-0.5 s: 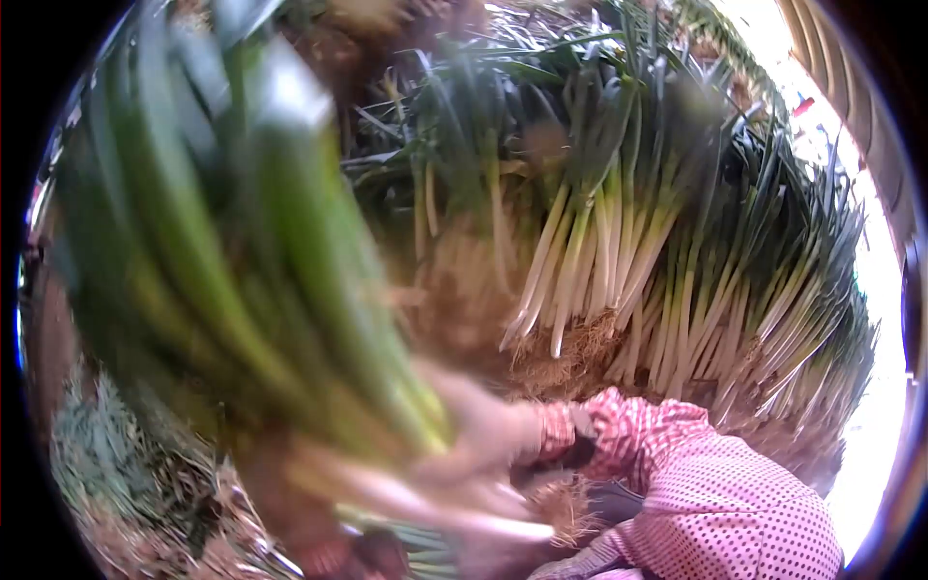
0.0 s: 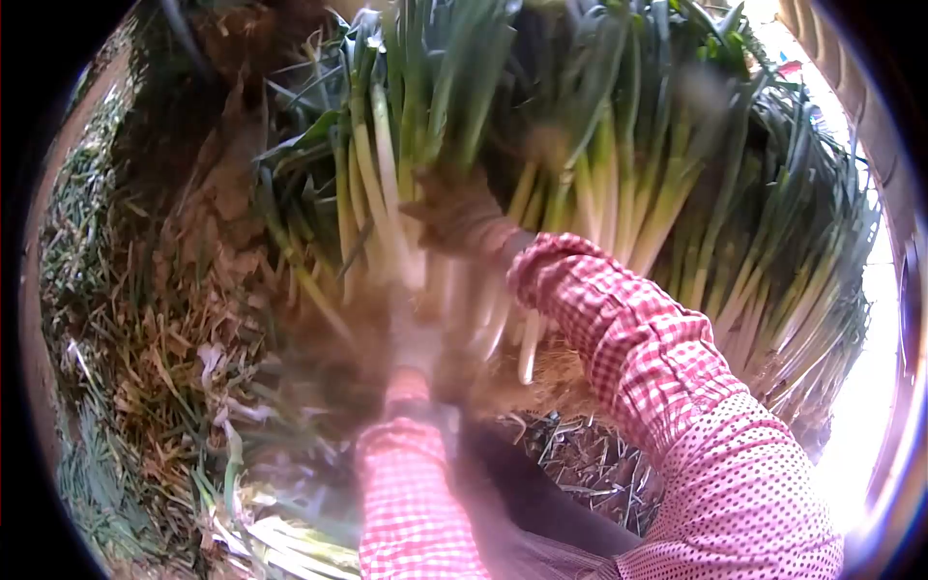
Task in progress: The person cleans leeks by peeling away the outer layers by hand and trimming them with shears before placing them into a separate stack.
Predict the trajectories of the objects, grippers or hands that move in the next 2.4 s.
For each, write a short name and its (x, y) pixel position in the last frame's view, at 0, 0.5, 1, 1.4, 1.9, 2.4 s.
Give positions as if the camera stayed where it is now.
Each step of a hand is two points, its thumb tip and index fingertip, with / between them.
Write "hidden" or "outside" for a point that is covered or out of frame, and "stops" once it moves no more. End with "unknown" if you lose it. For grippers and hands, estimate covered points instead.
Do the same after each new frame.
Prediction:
bunch of peeled leeks: (420, 159) (361, 194) hidden hidden hidden hidden
bunch of leeks with loose outer skins: (302, 548) (302, 548) (302, 548) (320, 573) (320, 567) (313, 573)
left hand: (431, 314)/(401, 287) (405, 524)/(394, 518) outside outside/(329, 579) outside outside
right hand: (425, 241)/(410, 200) (443, 227)/(441, 177) (354, 507)/(348, 501) (310, 575)/(309, 560) (298, 570)/(299, 560) (283, 523)/(290, 541)

